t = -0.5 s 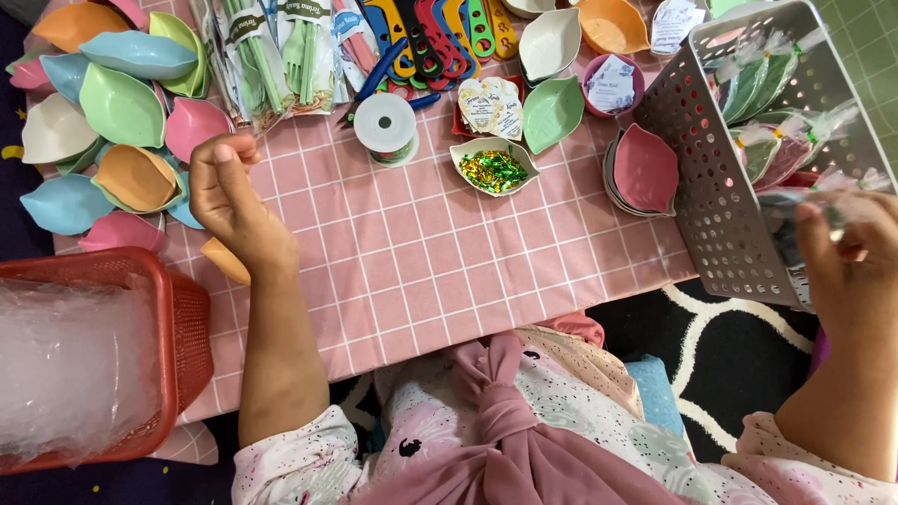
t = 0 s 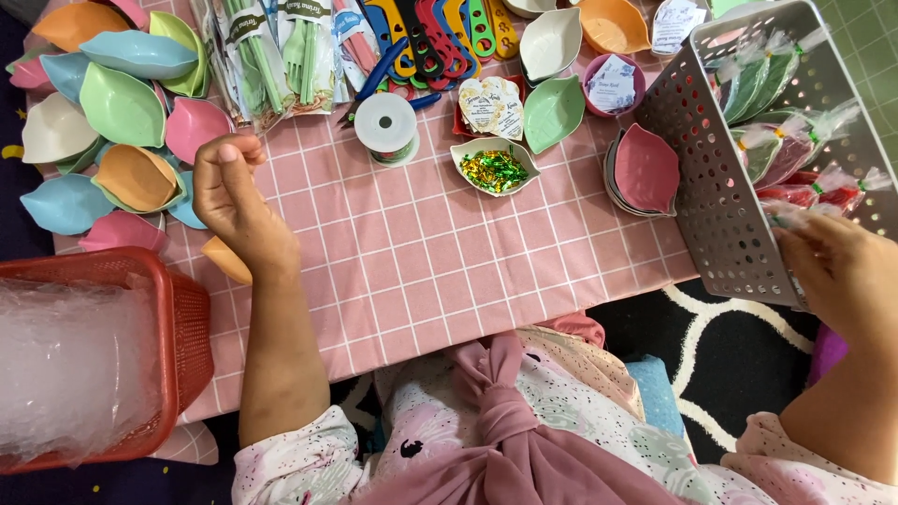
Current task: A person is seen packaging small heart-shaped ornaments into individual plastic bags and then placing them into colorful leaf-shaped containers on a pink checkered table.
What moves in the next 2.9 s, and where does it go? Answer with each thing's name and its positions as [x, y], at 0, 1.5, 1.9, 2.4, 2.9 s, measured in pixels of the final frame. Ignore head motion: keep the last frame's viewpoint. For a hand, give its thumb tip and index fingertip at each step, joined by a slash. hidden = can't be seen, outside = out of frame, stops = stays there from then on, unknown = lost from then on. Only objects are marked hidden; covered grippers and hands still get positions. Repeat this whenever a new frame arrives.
left hand: [225, 151]/[252, 149] [222, 149]/[252, 149] [216, 153]/[244, 148] [103, 333]/[122, 300] [153, 362]/[71, 379]

